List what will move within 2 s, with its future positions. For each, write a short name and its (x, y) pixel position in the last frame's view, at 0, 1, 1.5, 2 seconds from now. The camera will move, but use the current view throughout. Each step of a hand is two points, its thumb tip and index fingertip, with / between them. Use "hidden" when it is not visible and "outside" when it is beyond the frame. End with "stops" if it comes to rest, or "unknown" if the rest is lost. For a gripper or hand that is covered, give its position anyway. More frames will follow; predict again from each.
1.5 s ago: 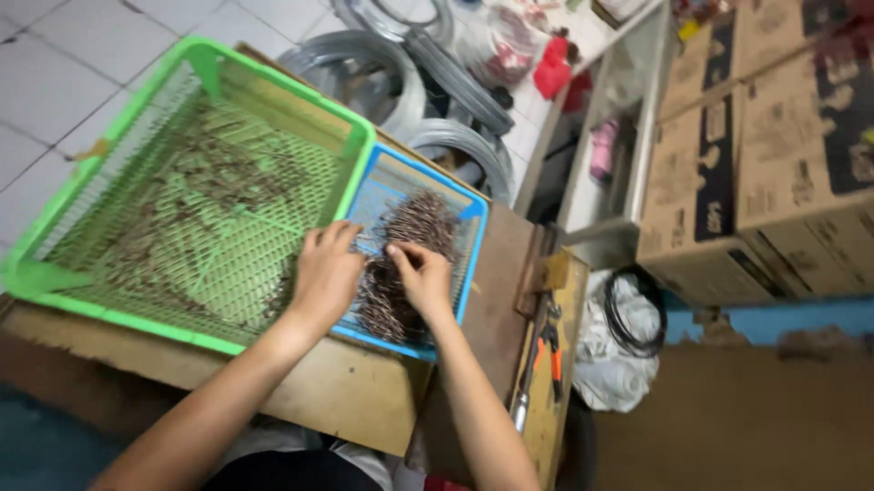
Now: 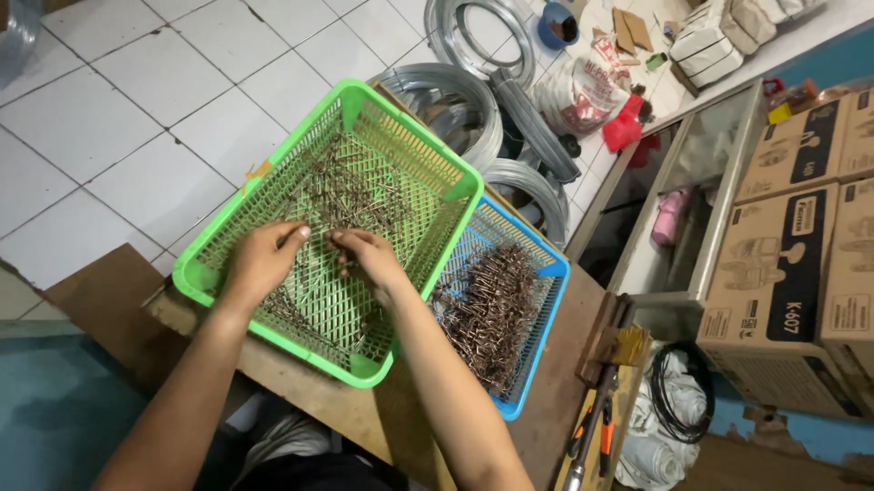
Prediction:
small copper-colored wire piece: (332, 243) (469, 285) (566, 364) (600, 357)
left hand: (306, 227)/(309, 223) (459, 287)/(467, 280) (560, 364)/(568, 358) (602, 357)/(602, 352)
right hand: (333, 234)/(330, 233) (479, 277)/(465, 285) (570, 361)/(561, 365) (587, 452)/(602, 482)

